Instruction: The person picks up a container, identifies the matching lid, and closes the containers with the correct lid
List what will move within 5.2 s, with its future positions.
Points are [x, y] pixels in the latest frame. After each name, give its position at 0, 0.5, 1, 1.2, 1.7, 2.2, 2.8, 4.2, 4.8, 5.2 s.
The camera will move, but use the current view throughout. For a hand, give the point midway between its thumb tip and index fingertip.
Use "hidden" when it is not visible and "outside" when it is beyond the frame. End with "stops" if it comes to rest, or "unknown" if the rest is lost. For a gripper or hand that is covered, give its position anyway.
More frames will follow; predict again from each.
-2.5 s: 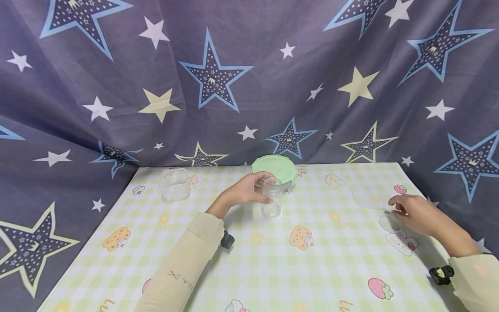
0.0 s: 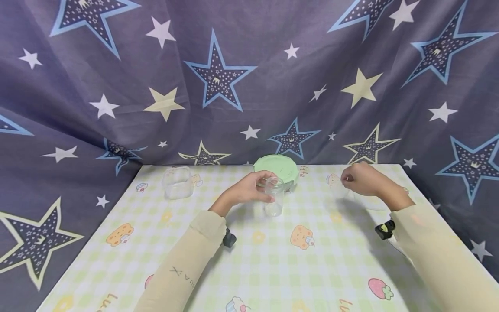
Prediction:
small round clear lid: [338, 186] [310, 177] [292, 173] [287, 171] [280, 167] [274, 165] [273, 164] stops
left hand: [269, 188] [270, 189] [269, 188] [269, 188] [266, 177] [258, 161] [262, 161] [261, 158] [262, 159] [263, 162]
right hand: [333, 182] [307, 171] [292, 167] [288, 166] [282, 164] [277, 158] [274, 158] [270, 156] [270, 159] [268, 161]

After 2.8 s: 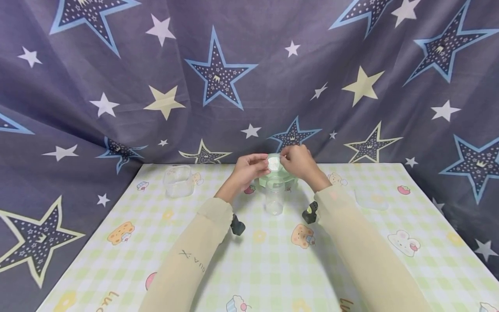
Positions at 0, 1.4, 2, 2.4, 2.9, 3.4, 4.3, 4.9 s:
small round clear lid: [274, 163] [273, 163] [274, 162] [274, 160] [275, 160] [278, 158] [282, 165] [277, 174]
left hand: [262, 160] [262, 156] [263, 157] [264, 161] [262, 159] [258, 164] [262, 182] [262, 188]
right hand: [274, 157] [271, 155] [271, 158] [268, 159] [267, 161] [269, 157] [271, 166] [268, 174]

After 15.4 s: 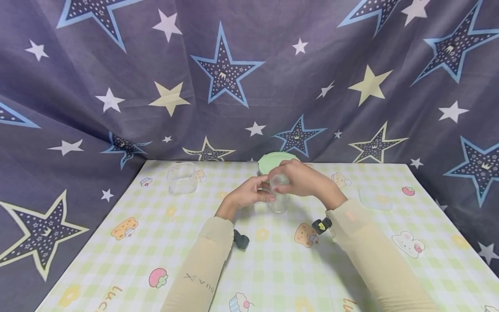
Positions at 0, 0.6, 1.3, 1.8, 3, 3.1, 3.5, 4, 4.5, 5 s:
clear round plastic cup: [278, 196] [278, 197] [279, 197] [279, 197] [279, 198] [278, 197] [279, 197] [276, 197] [267, 192] [253, 185]
small round clear lid: [279, 181] [279, 181] [279, 182] [279, 182] [277, 182] [277, 182] [279, 182] [276, 182] [268, 177] [254, 170]
left hand: [270, 189] [270, 188] [270, 188] [270, 187] [269, 187] [269, 187] [270, 187] [269, 187] [260, 183] [247, 176]
right hand: [264, 184] [264, 183] [264, 187] [263, 185] [264, 182] [263, 181] [267, 186] [271, 187] [264, 184] [251, 176]

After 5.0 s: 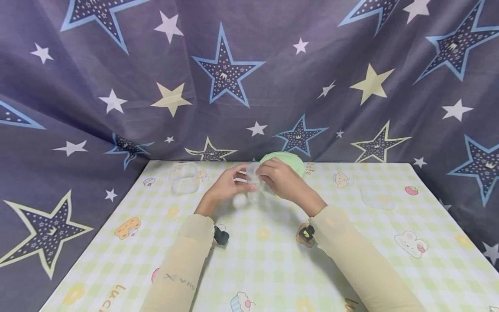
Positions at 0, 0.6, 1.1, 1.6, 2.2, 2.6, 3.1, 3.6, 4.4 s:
clear round plastic cup: [254, 185] [249, 177] [246, 174] [246, 174] [246, 174] [246, 174] [246, 174] hidden hidden
small round clear lid: [255, 170] [248, 163] [246, 160] [246, 160] [246, 159] [246, 159] [246, 159] hidden hidden
left hand: [248, 176] [241, 168] [239, 166] [235, 167] [216, 159] [200, 157] [179, 158] [170, 166] [176, 173]
right hand: [252, 176] [245, 167] [242, 163] stops

